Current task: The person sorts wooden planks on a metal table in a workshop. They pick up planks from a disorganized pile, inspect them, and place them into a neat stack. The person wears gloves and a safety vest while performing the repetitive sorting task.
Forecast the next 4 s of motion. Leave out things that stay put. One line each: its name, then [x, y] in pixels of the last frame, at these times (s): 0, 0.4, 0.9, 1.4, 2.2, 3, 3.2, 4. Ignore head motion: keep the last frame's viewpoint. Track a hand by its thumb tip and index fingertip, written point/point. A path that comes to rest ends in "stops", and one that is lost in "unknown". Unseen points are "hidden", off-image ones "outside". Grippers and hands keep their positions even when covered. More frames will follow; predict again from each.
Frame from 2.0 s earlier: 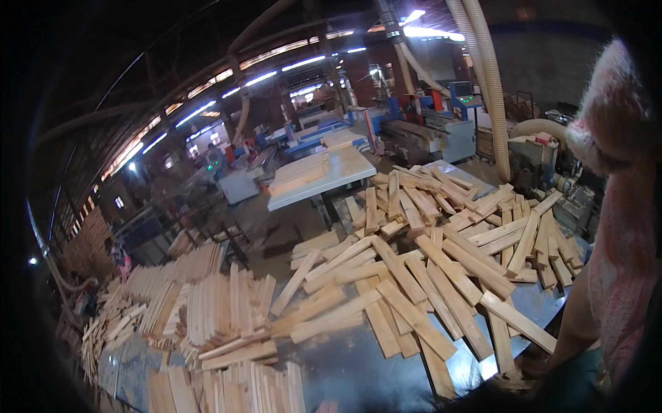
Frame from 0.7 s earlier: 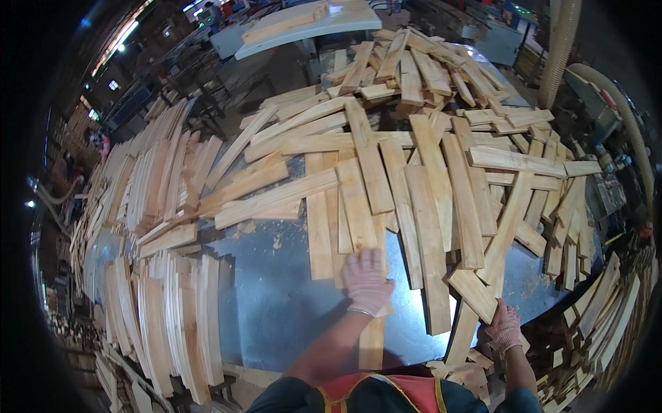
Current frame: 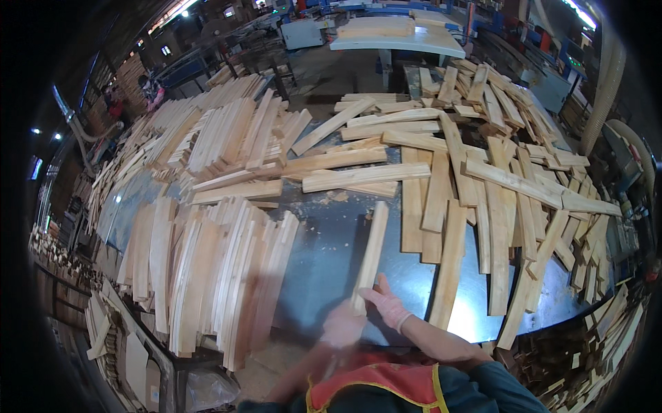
pale wooden plank: [370, 258] [288, 265] [295, 267] hidden hidden hidden hidden hidden
pale wooden plank: [512, 183] [512, 183] [442, 162] [332, 263] [302, 265] hidden hidden hidden
pale wooden plank: [590, 204] [590, 204] [590, 204] [590, 204] [436, 212] [294, 276] [295, 291] hidden
pale wooden plank: hidden hidden [590, 189] [590, 189] [590, 189] [397, 254] [361, 259] [303, 275]
pale wooden plank: hidden hidden hidden hidden [507, 194] [507, 194] [507, 194] [463, 189]
left hand: [365, 317]/[353, 307] [279, 323]/[262, 306] [389, 313]/[379, 289] [326, 303]/[322, 291] [399, 283]/[383, 253] [293, 327]/[275, 307] [347, 322]/[327, 298] [354, 305]/[342, 274]
right hand: [367, 290]/[384, 275] [452, 247]/[459, 234] [459, 218]/[466, 202] [419, 299]/[416, 291] [453, 221]/[458, 215] [405, 270]/[405, 265] [358, 295]/[360, 292] [443, 225]/[436, 210]

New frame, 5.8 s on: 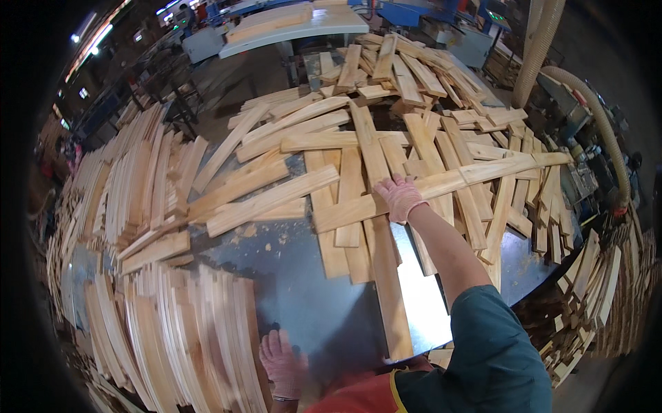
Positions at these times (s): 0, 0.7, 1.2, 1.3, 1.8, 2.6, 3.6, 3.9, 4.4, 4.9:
tan wooden plank: [383, 202] [361, 308] [260, 333] [260, 331] hidden hidden hidden hidden hidden hidden
pale wooden plank: [496, 168] [438, 203] [340, 292] [315, 317] [264, 339] [268, 351] hidden hidden hidden hidden
tan wooden plank: [389, 287] [389, 287] [389, 287] [389, 287] [388, 285] [313, 339] hidden hidden hidden hidden
yellowish wooden plank: hidden [411, 250] [411, 250] [411, 250] [411, 250] [334, 242] [622, 316] [597, 301] hidden hidden
pale wooden plank: hidden hidden hidden hidden [475, 216] [475, 216] [475, 216] [475, 216] [468, 214] [349, 290]
left hand: [302, 354]/[280, 330] [337, 343]/[323, 314] [274, 375]/[256, 362] [277, 374]/[256, 361] [302, 369]/[280, 348] [321, 374]/[302, 354] [431, 357]/[442, 323] [392, 272]/[375, 245] [401, 273]/[381, 251] [372, 317]/[360, 308]
right hand: [386, 210]/[380, 190] [451, 214]/[436, 188] [346, 294]/[346, 285] [322, 316]/[321, 312] [378, 285]/[387, 273] [393, 269]/[393, 241] [484, 333]/[487, 313] [590, 318]/[589, 320] [494, 275]/[504, 246] [412, 331]/[414, 303]

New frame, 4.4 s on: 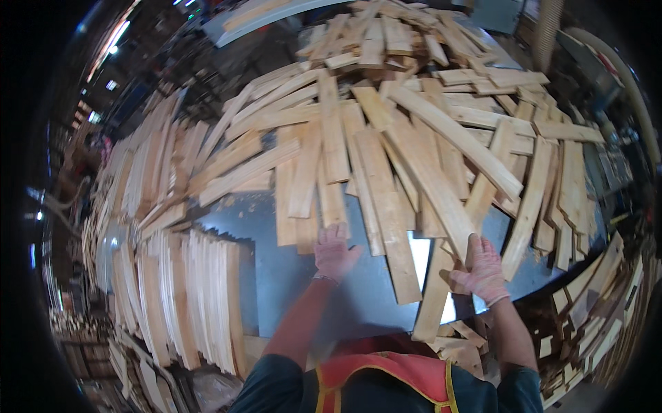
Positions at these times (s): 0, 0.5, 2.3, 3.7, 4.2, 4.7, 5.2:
pale wooden plank: [434, 191] [294, 261] hidden hidden hidden hidden hidden
tan wooden plank: hidden hidden [309, 229] [244, 310] [244, 305] [222, 311] [222, 311]
orange-tinted wooden plank: hidden hidden hidden [254, 313] [230, 303] [183, 292] [163, 306]
pale wooden plank: hidden hidden hidden hidden [193, 267] [193, 267] [224, 255]
left hand: [357, 250]/[339, 226] [311, 291]/[306, 280] [250, 327]/[238, 316] [217, 389]/[230, 374] [199, 357]/[217, 345] [182, 350]/[181, 341] [178, 351]/[159, 337]
right hand: [467, 268]/[487, 235] [345, 314]/[354, 285] [339, 237]/[339, 230] [257, 301]/[266, 282] [257, 302]/[265, 283] [279, 272]/[286, 251] [291, 231]/[274, 208]

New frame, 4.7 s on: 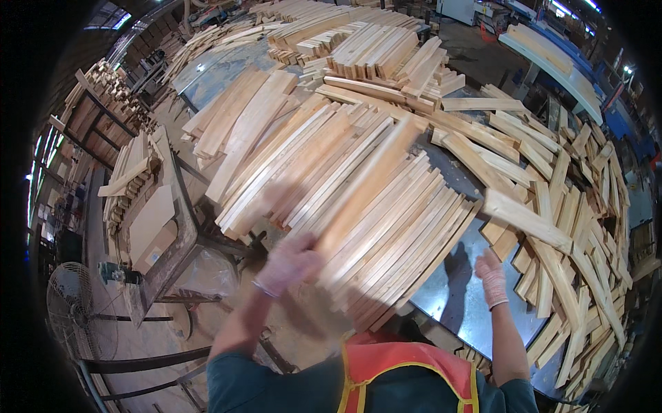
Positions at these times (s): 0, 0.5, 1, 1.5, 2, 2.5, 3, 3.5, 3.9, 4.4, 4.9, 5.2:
orange-tinted wooden plank: [362, 191] [306, 176] [289, 178] [289, 178] [289, 178] [289, 178] hidden hidden hidden hidden hidden hidden
pale wooden plank: [528, 220] [498, 235] [470, 277] [427, 279] [435, 279] [447, 255] [297, 172] [292, 184] hidden hidden hidden hidden
tan wooden plank: [478, 168] [478, 168] [478, 168] [478, 168] [478, 168] [478, 168] [478, 168] [478, 168] [471, 173] [456, 262] [426, 248] [427, 248]
tan wooden plank: hidden hidden [550, 262] [550, 262] [550, 262] [550, 262] [550, 262] [550, 262] [550, 262] [550, 262] [548, 261] [530, 225]
left hand: [315, 253]/[321, 242] [279, 240]/[274, 205] [337, 324]/[322, 302] [369, 334]/[375, 337] [384, 358]/[381, 343] [420, 311]/[419, 277] [274, 221]/[275, 202] [311, 285]/[315, 288] [352, 298]/[337, 276] [389, 288]/[385, 263] [402, 281]/[403, 258] [408, 278]/[410, 265]
right hand: [476, 263]/[483, 250] [505, 243]/[505, 215] [475, 262]/[473, 265] [432, 273]/[441, 261] [439, 273]/[438, 273] [453, 279]/[455, 270] [417, 284]/[423, 272] [405, 272]/[410, 258] [474, 221]/[486, 202] [420, 303]/[429, 288] [543, 272]/[551, 254] [540, 247]/[546, 223]

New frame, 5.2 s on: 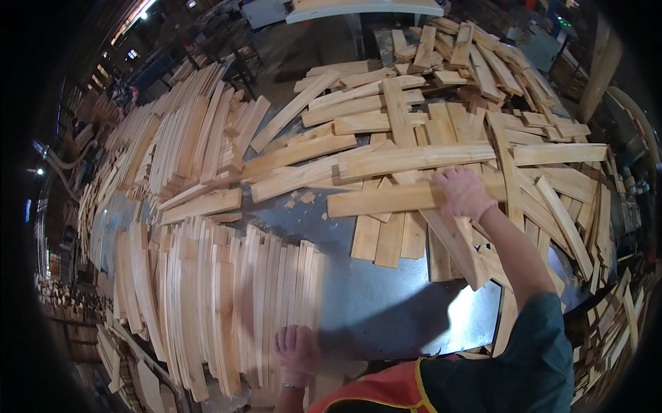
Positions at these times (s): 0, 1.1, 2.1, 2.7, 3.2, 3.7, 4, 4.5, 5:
tan wooden plank: [416, 197] [319, 318] hidden hidden hidden hidden hidden hidden hidden
pale wooden plank: [416, 160] [330, 321] [328, 304] hidden hidden hidden hidden hidden hidden
tan wooden plank: [559, 154] [559, 154] [383, 268] [386, 279] [390, 294] [390, 294] [390, 294] hidden hidden
pale wooden plank: [440, 219] [440, 219] hidden hidden [421, 211] [464, 223] [476, 226] [411, 289] [333, 321]
tan wooden plank: [367, 227] [367, 227] [367, 227] [367, 227] [367, 227] [369, 196] [395, 219] [342, 328] [321, 323]
pale wooden plank: [308, 173] [308, 173] [308, 173] [308, 173] [308, 173] [308, 173] [308, 173] [308, 173] [319, 226]
left hand: [312, 342]/[305, 333] [336, 344]/[315, 318] [340, 333]/[322, 315] [240, 358]/[234, 350] [230, 360]/[207, 341] [371, 226]/[347, 216] [404, 246]/[401, 243] [353, 378]/[345, 377] [347, 358]/[324, 340]
right hand: [446, 210]/[437, 179] [345, 349]/[344, 336] [403, 244]/[383, 237] [413, 314]/[403, 290] [433, 262]/[442, 231] [477, 292]/[482, 257] [483, 284]/[489, 252] [404, 348]/[407, 320] [335, 298]/[330, 275]

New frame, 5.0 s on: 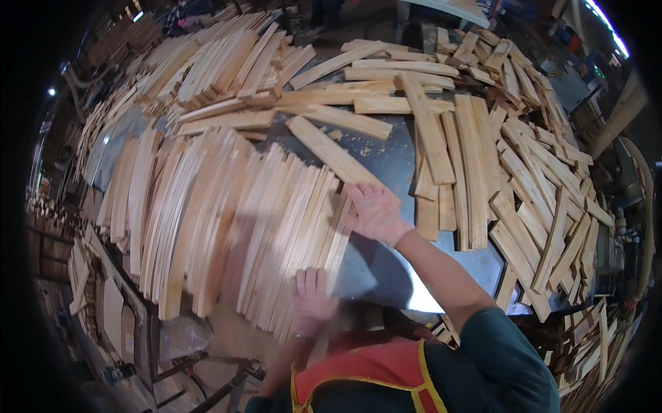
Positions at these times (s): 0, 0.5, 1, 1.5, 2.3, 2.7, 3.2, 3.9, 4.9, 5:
pale wooden plank: [341, 162] [339, 241] [342, 238] hidden hidden hidden hidden hidden hidden hidden
pale wooden plank: [427, 126] [409, 100] [404, 213] [357, 236] [358, 238] hidden hidden hidden hidden hidden
tan wooden plank: [427, 201] [427, 201] [427, 201] [428, 203] [387, 235] [362, 249] [366, 245] hidden hidden hidden
pale wooden plank: [457, 178] [457, 178] [457, 178] [457, 178] [463, 171] [456, 234] [555, 97] hidden hidden hidden
tan wooden plank: hidden hidden [437, 157] [437, 157] [437, 157] [437, 157] [437, 157] [462, 171] [372, 239] [372, 236]
left hand: [337, 297]/[320, 271] [328, 289]/[323, 278] [335, 297]/[322, 271] [347, 290]/[336, 260] [383, 289]/[374, 267] [346, 312]/[335, 287] [369, 335]/[369, 312] [387, 320]/[384, 295] [362, 303]/[349, 281] [354, 293]/[341, 276]
right hand: [347, 223]/[347, 199] [426, 164]/[435, 143] [402, 274]/[403, 246] [432, 229]/[439, 219] [452, 223]/[465, 199] [448, 272]/[440, 253] [545, 149]/[536, 144] [459, 200]/[458, 182] [369, 182]/[368, 167] [364, 174]/[363, 162]

